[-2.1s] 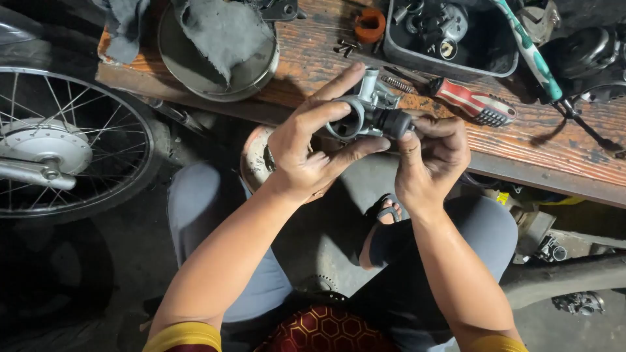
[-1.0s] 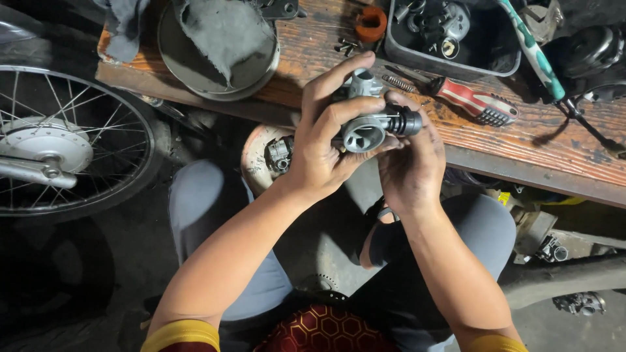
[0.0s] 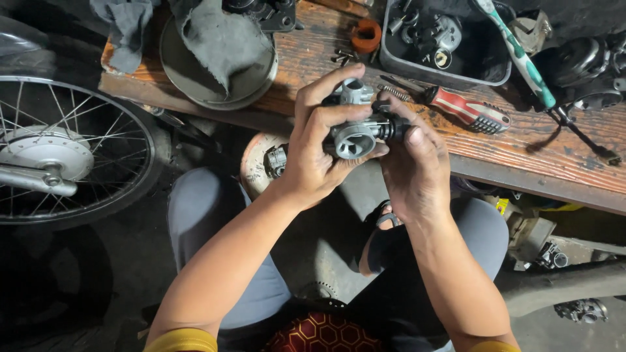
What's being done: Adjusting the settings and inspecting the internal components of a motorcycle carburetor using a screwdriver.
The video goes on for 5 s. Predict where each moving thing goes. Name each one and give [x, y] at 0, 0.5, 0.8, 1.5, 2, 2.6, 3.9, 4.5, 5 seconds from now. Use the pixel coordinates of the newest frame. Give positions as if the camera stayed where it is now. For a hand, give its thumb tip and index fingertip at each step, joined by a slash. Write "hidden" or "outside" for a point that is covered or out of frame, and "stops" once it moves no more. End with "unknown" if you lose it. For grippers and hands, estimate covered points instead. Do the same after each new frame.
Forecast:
silver carburetor with black cap: [358, 123] [359, 124] [359, 128] [374, 155] [376, 150] [374, 142] [350, 128] [356, 135] [362, 138]
left hand: [388, 149]/[367, 110] [386, 149]/[366, 111] [385, 151]/[363, 117] [383, 178]/[376, 188] [376, 164]/[368, 132] [380, 161]/[365, 109] [377, 148]/[339, 85] [377, 157]/[343, 92] [389, 169]/[380, 123]
right hand: [411, 131]/[387, 100] [411, 133]/[390, 109] [411, 132]/[384, 103] [397, 195]/[393, 112] [388, 186]/[395, 107] [387, 174]/[401, 96] [385, 144]/[376, 128] [390, 154]/[380, 111] [410, 140]/[388, 109]

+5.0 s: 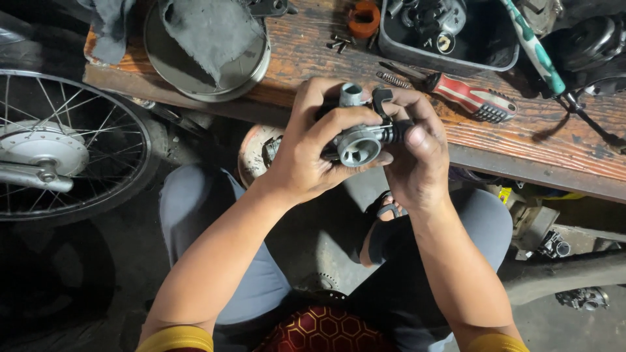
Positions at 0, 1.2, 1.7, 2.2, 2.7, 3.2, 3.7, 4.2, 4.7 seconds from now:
silver carburetor with black cap: [359, 131] [355, 131] [357, 131] [360, 129] [358, 130] [357, 135] [357, 144] [356, 142] [367, 151]
left hand: [388, 163]/[378, 115] [380, 161]/[367, 113] [381, 159]/[369, 112] [385, 157]/[372, 110] [385, 154]/[372, 112] [382, 160]/[362, 109] [383, 160]/[368, 111] [381, 164]/[371, 114] [389, 179]/[387, 129]
right hand: [410, 133]/[387, 99] [401, 155]/[387, 98] [403, 152]/[387, 108] [395, 151]/[381, 148] [388, 146]/[376, 130] [380, 153]/[376, 144] [378, 164]/[372, 147] [379, 162]/[372, 135] [399, 135]/[399, 117]

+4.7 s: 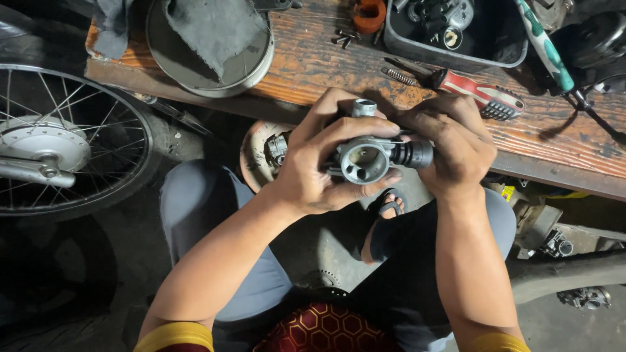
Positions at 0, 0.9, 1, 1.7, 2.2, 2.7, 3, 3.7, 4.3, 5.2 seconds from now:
silver carburetor with black cap: [372, 149] [367, 140] [366, 142] [361, 146] [366, 141] [359, 128] [358, 126] [358, 115] [346, 102] [348, 110]
left hand: [394, 177]/[393, 126] [390, 153]/[378, 107] [391, 157]/[378, 111] [383, 164]/[378, 117] [390, 175]/[380, 120] [374, 158]/[355, 72] [375, 157]/[350, 79] [380, 136]/[350, 71] [347, 146]/[325, 68] [381, 126]/[327, 69]
right hand: [404, 132]/[405, 114] [388, 141]/[391, 127] [386, 143]/[388, 127] [377, 154]/[383, 123] [398, 117]/[397, 99] [387, 166]/[403, 73] [388, 155]/[401, 109] [388, 134]/[389, 89] [398, 191]/[347, 121] [367, 135]/[400, 82]

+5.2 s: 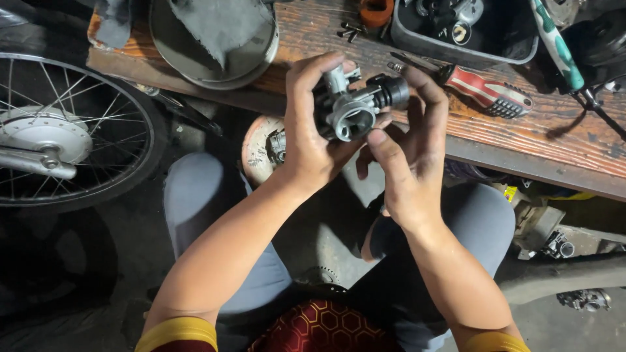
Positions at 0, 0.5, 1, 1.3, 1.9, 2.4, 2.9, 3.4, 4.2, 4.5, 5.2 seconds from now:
silver carburetor with black cap: [354, 104] [367, 114] [374, 118] [364, 117] [362, 120] [356, 114] [359, 122] [364, 127] [348, 101] [355, 110] [362, 105]
left hand: [388, 120]/[335, 60] [389, 134]/[359, 75] [397, 140]/[365, 76] [398, 141]/[357, 69] [391, 147]/[358, 67] [387, 135]/[350, 56] [387, 145]/[356, 64] [393, 149]/[365, 69] [337, 116]/[368, 57] [341, 129]/[382, 79] [341, 99]/[377, 92]
right hand: [374, 129]/[409, 76] [372, 130]/[381, 76] [376, 137]/[382, 83] [374, 150]/[377, 75] [415, 136]/[380, 79] [409, 127]/[378, 91] [415, 131]/[383, 86] [416, 134]/[384, 78] [395, 136]/[399, 84] [406, 137]/[392, 118] [411, 111]/[409, 98]

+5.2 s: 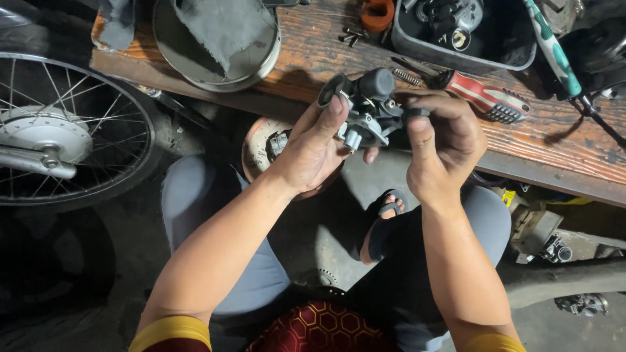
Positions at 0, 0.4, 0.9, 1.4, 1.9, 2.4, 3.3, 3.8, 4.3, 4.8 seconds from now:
silver carburetor with black cap: [363, 110] [372, 126] [363, 117] [358, 120] [360, 129] [364, 136] [365, 138] [356, 128] [357, 124] [360, 130]
left hand: [343, 104]/[378, 97] [387, 146]/[378, 82] [382, 135]/[364, 60] [383, 136]/[354, 54] [382, 136]/[360, 66] [387, 163]/[372, 79] [379, 140]/[379, 88] [382, 145]/[362, 65] [382, 141]/[361, 66] [386, 143]/[365, 69]
right hand: [412, 116]/[410, 103] [411, 106]/[413, 79] [424, 118]/[400, 75] [419, 116]/[390, 102] [420, 119]/[380, 104] [425, 131]/[386, 90] [423, 143]/[392, 79] [417, 126]/[385, 96] [416, 120]/[379, 103] [420, 121]/[371, 110]

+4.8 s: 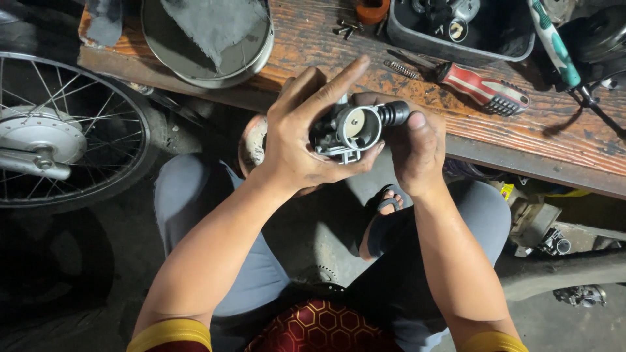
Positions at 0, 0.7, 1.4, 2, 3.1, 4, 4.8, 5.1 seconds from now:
silver carburetor with black cap: [355, 125] [351, 126] [351, 116] [351, 121] [336, 100] [349, 111] [337, 95] [340, 98]
left hand: [381, 137]/[359, 62] [379, 140]/[356, 62] [369, 155]/[342, 72] [375, 156]/[338, 76] [359, 106]/[315, 60] [354, 115]/[323, 81] [362, 114]/[317, 54] [372, 124]/[329, 57]
right hand: [416, 115]/[366, 104] [411, 118]/[363, 108] [369, 152]/[378, 100] [401, 126]/[383, 85] [408, 183]/[373, 134] [373, 135]/[388, 105] [398, 110]/[373, 110] [382, 124]/[386, 74]

